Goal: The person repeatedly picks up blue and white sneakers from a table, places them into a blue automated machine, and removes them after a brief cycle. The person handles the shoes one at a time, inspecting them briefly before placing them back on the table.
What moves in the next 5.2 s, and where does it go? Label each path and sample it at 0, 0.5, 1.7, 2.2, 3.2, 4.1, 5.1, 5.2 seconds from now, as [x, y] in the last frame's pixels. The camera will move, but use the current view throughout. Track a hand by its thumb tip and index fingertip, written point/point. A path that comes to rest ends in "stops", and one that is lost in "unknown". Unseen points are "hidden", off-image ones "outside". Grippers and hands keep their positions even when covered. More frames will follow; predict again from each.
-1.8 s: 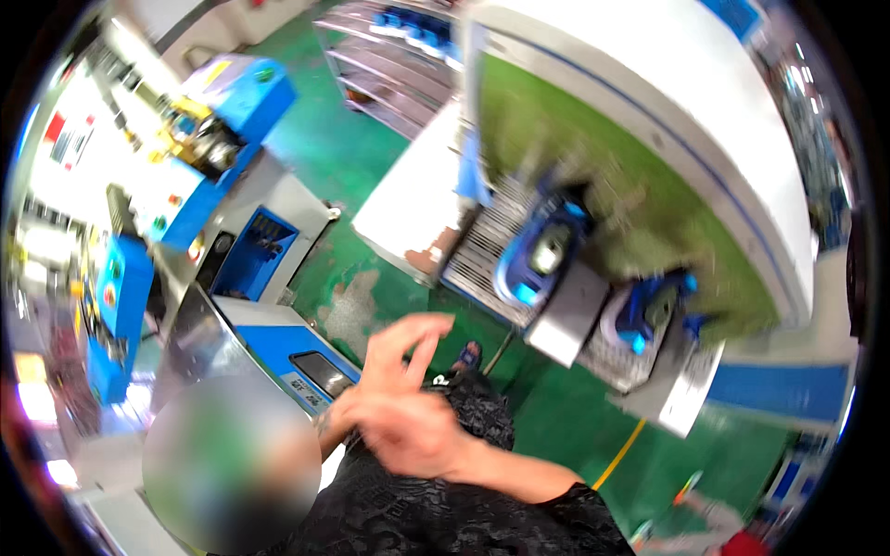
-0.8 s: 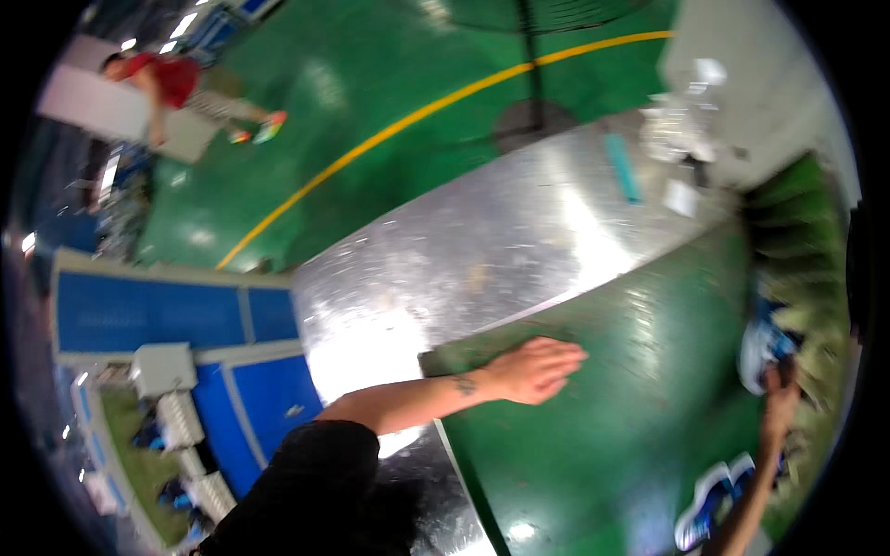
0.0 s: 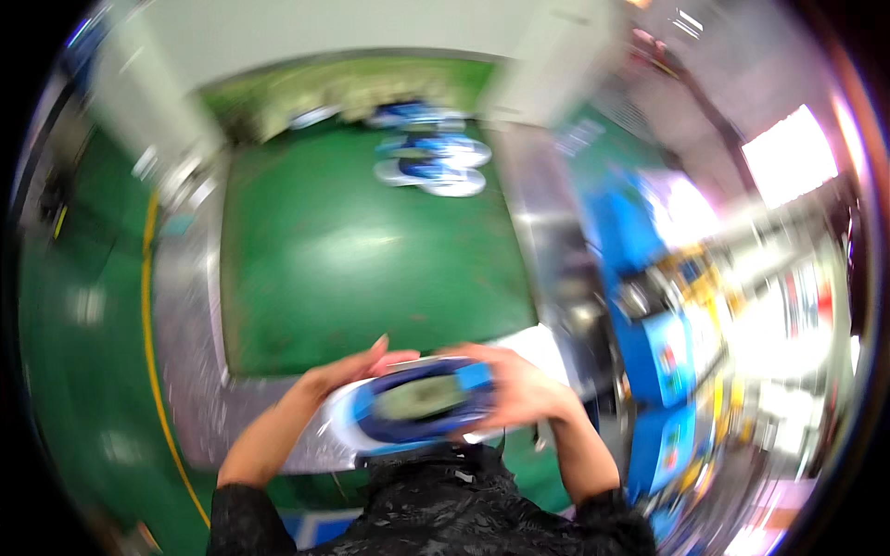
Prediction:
blue and white sneaker: [410, 404] [752, 543] [733, 462] [730, 429] [757, 495] stops
blue and white sneaker: hidden [746, 466] [718, 470] [556, 469] [559, 461] [500, 393] stops
blue and white sneaker: [431, 175] [431, 175] [431, 175] [431, 175] [431, 175] [447, 211] [618, 442] [644, 453]
left hand: [383, 337]/[416, 360] [637, 488]/[642, 439] [684, 480]/[674, 446] [530, 491]/[513, 473] [532, 466]/[514, 441] [296, 312]/[281, 293] [607, 453]/[599, 414] [624, 417]/[617, 387]
right hand: [461, 431]/[439, 359] [644, 496]/[655, 463] [726, 452]/[719, 449] [708, 418]/[712, 421] [577, 482]/[574, 475] [448, 218]/[455, 188] [611, 481]/[613, 446] [636, 476]/[636, 456]

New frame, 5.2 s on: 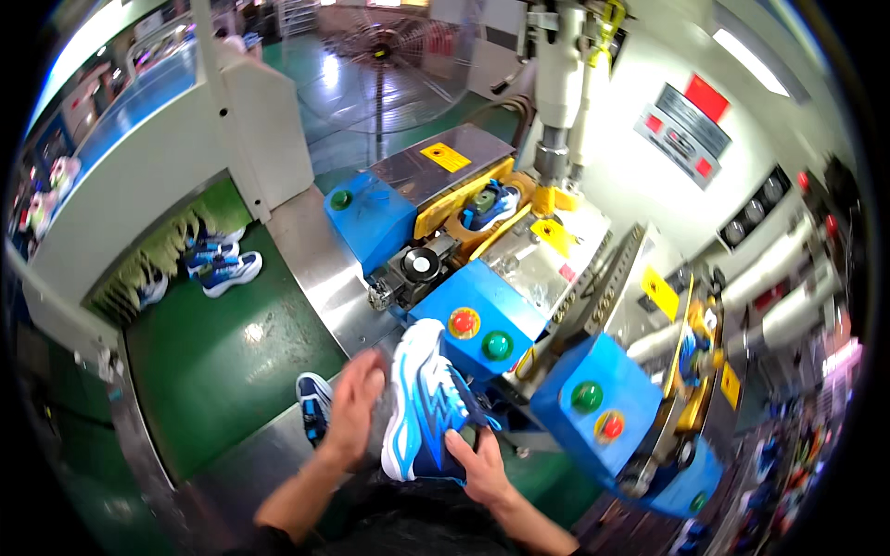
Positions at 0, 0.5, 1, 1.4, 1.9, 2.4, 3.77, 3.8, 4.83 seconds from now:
blue and white sneaker: [428, 406] [466, 323] [498, 205] [480, 209] [499, 217] stops
blue and white sneaker: [491, 206] [474, 203] [301, 241] [278, 317] [291, 369] [401, 529] hidden hidden hidden
left hand: [381, 380]/[370, 354] [469, 201]/[465, 192] [249, 272]/[268, 263] [244, 337]/[259, 339] [255, 402]/[267, 390] outside/[355, 479] unknown
right hand: [448, 434]/[452, 409] [464, 370]/[488, 355] [506, 191]/[512, 197] [481, 197]/[506, 189] [496, 418]/[523, 374] [457, 509]/[410, 500] unknown

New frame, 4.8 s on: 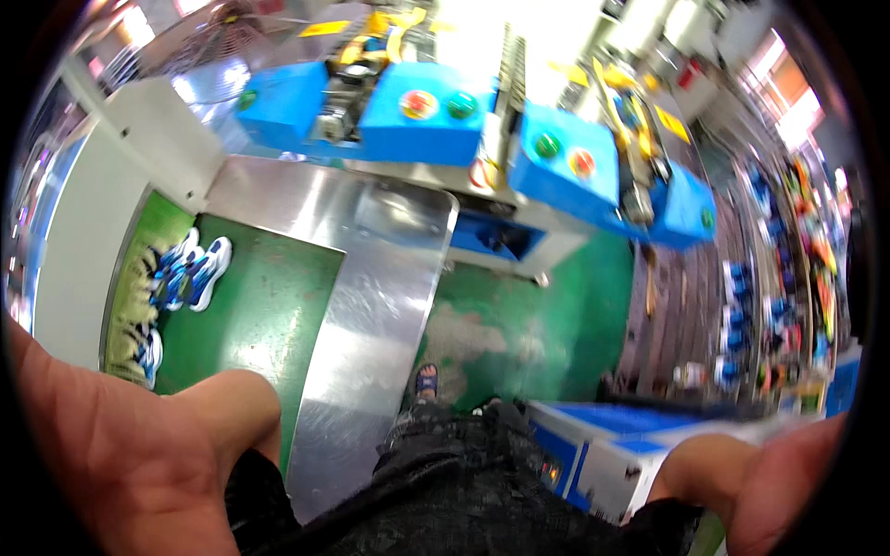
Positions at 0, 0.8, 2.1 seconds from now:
blue and white sneaker: [147, 354] [147, 354] [165, 348]

